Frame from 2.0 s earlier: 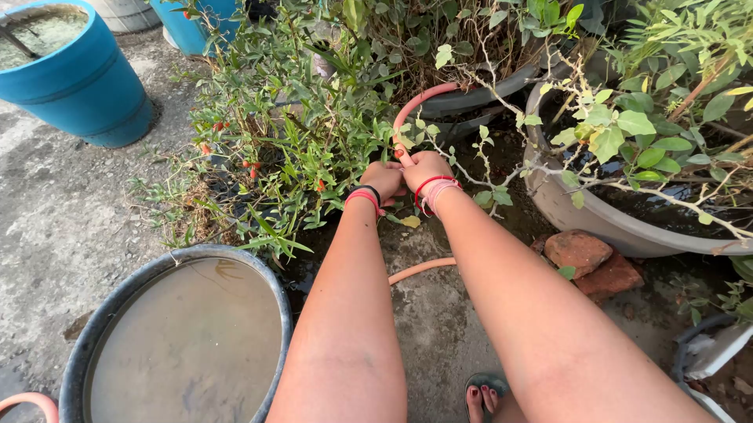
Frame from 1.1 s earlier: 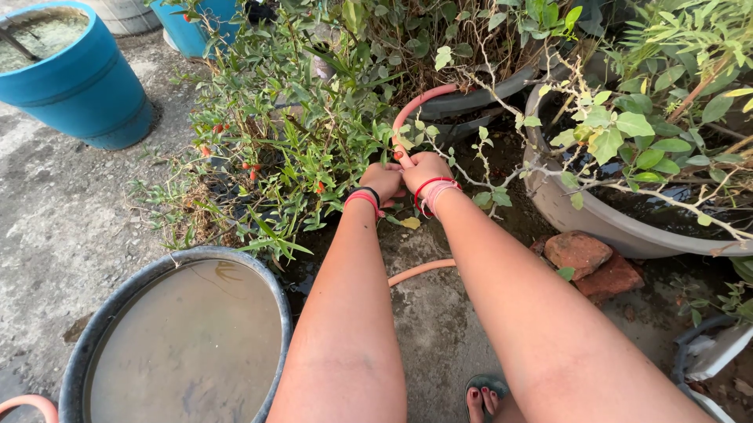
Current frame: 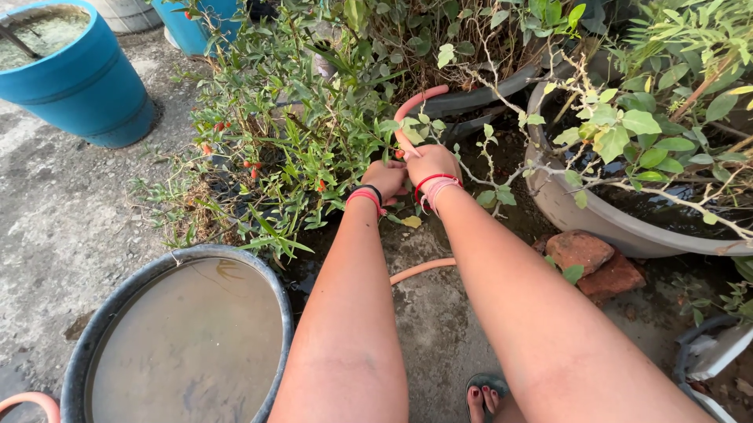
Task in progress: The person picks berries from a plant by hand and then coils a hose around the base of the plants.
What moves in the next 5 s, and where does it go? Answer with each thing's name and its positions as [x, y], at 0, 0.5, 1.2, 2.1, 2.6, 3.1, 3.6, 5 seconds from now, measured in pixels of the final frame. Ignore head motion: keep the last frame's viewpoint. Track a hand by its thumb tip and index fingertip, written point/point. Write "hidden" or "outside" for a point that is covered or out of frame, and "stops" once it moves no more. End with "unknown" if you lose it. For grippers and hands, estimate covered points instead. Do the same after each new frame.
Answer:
right hand: [406, 153]/[407, 158] [398, 153]/[403, 170] [401, 153]/[402, 162] [403, 153]/[404, 161] [404, 155]/[405, 163] [406, 155]/[405, 164] [408, 152]/[407, 161] [419, 144]/[416, 156]

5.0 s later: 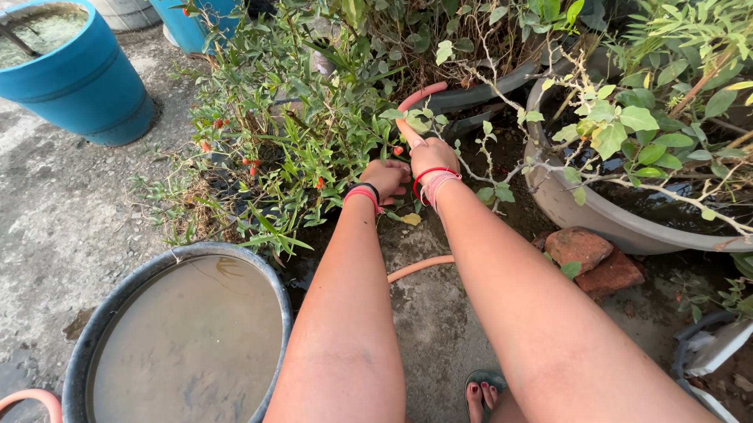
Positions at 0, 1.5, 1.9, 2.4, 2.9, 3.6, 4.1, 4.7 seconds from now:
left hand: [406, 170]/[409, 172] [405, 169]/[409, 169] [406, 170]/[409, 170] [407, 150]/[408, 167] [406, 154]/[411, 165] [403, 158]/[407, 163] [401, 154]/[406, 162] [399, 151]/[404, 160]
right hand: [419, 141]/[416, 153] [408, 139]/[408, 159] [418, 141]/[410, 159] [406, 148]/[409, 155] stops

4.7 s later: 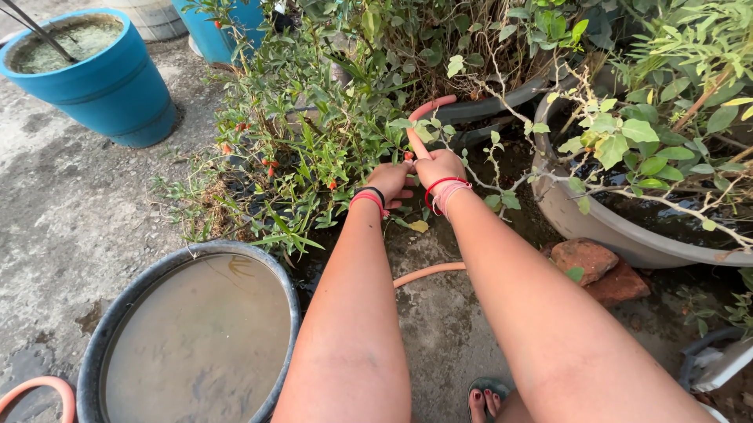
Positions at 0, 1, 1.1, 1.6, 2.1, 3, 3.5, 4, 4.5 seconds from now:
orange garden hose: [420, 149] [420, 149] [420, 149] [422, 148] [423, 144] [428, 122] [406, 142] [408, 149] [437, 122]
left hand: [409, 161]/[413, 170] [411, 162]/[413, 172] [411, 163]/[412, 172] [412, 162]/[416, 171] [418, 144]/[426, 161] [416, 155]/[441, 169] [405, 148]/[409, 154] [395, 141]/[406, 148] [399, 144]/[408, 145]
right hand: [418, 163]/[418, 169] [417, 164]/[419, 172] [418, 164]/[420, 172] [420, 162]/[421, 170] [422, 158]/[426, 162] [424, 132]/[436, 124] [411, 147]/[424, 163] [405, 157]/[409, 173] [434, 129]/[437, 137]

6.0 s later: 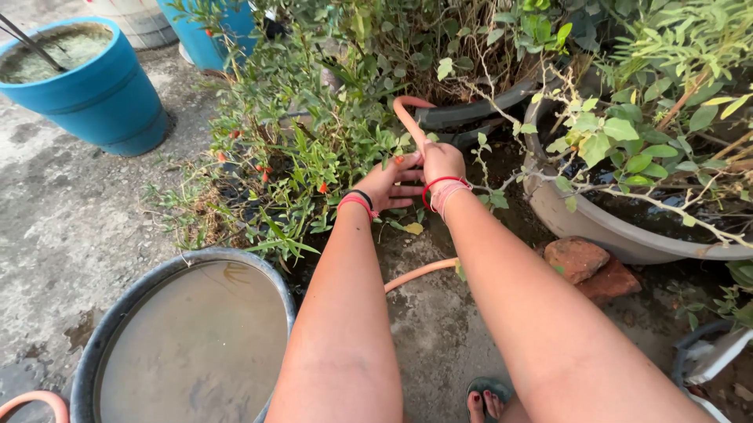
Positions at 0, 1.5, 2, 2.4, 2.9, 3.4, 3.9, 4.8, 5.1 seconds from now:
left hand: [415, 153]/[424, 162] [418, 156]/[424, 170] [413, 156]/[421, 166] [414, 155]/[419, 166] [414, 154]/[418, 165] [406, 154]/[403, 166] [387, 155]/[400, 163] [400, 164]/[398, 168] [402, 168]/[400, 168]
right hand: [428, 139]/[418, 150] [420, 155]/[411, 159] [423, 162]/[419, 163] [414, 153]/[417, 165] [407, 149]/[415, 163] [404, 158]/[422, 172] [404, 163]/[415, 174] [417, 144]/[416, 172] [414, 160]/[411, 161]

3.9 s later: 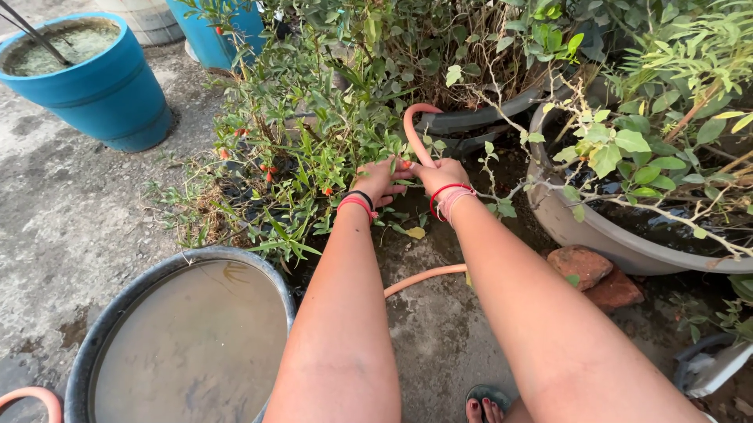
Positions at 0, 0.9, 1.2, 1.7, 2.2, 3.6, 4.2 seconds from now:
orange garden hose: [422, 154] [428, 142] [423, 153] [432, 130] [406, 126] [443, 153] [441, 155]
left hand: [393, 158]/[406, 166] [406, 167]/[404, 171] [408, 171]/[406, 171] [410, 149]/[414, 159] [417, 129]/[420, 130] [440, 167]/[439, 165] [436, 171]/[437, 179]
right hand: [411, 166]/[421, 177] [424, 148]/[422, 175] [420, 164]/[417, 165] [430, 144]/[437, 125] [420, 153]/[416, 167] [446, 165]/[447, 157] [448, 135]/[456, 124]

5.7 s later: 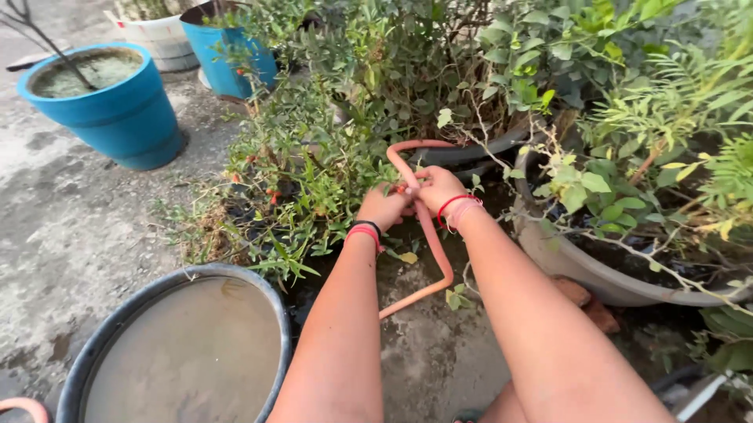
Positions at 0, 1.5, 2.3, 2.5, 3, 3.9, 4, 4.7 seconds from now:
left hand: [411, 191]/[407, 187] [407, 200]/[405, 200] [412, 203]/[409, 203] [411, 207]/[409, 205] [395, 193]/[406, 198] [384, 180]/[399, 190] [380, 172]/[402, 189] [381, 179]/[409, 189]
right hand: [408, 190]/[412, 178] [414, 198]/[415, 189] [413, 190]/[412, 199] [409, 194]/[409, 201] [406, 201]/[408, 194] [409, 197]/[405, 186] stops

